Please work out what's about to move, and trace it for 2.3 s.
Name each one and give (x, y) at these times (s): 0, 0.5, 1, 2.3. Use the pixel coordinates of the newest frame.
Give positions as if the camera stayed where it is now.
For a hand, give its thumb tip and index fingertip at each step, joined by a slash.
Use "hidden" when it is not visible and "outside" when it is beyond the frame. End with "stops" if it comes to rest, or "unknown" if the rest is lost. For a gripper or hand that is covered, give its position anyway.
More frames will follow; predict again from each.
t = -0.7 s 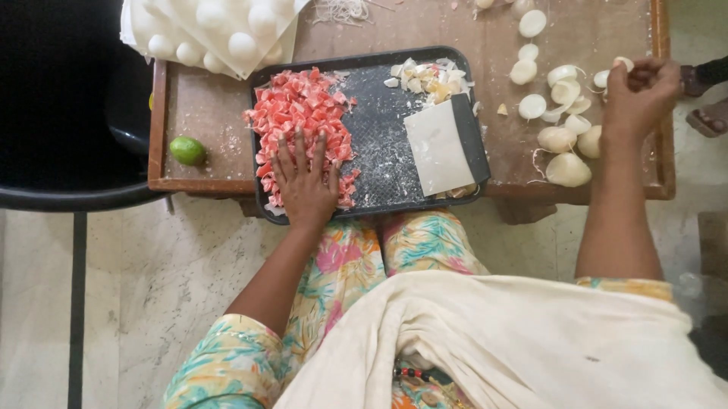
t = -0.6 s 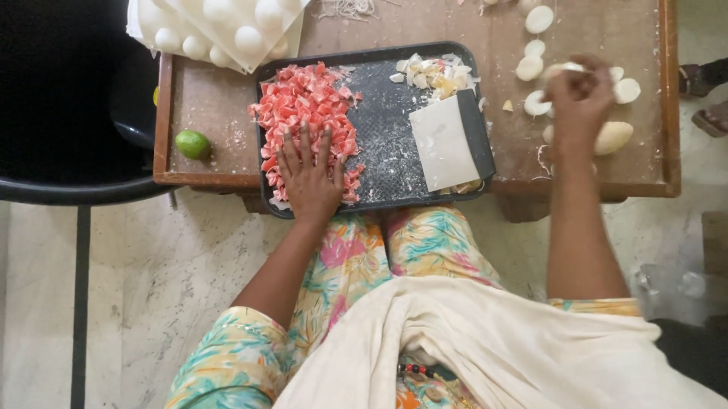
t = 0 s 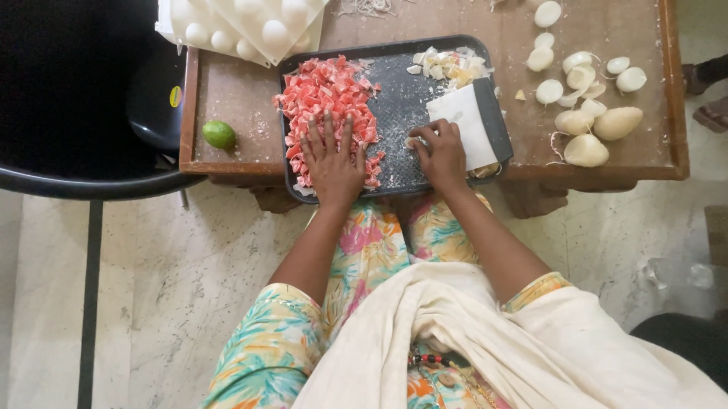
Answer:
small round white wax piece: (412, 142) (409, 145) (407, 143) (426, 138)
metal bench scraper with black handle: (469, 125) (463, 129) (456, 122) (496, 89)
left hand: (363, 146)/(348, 114) (358, 148)/(345, 117) (412, 145)/(400, 133) (439, 195)/(427, 148)
right hand: (411, 144)/(411, 134) (481, 123)/(509, 109) (449, 110)/(467, 97) (498, 81)/(518, 73)

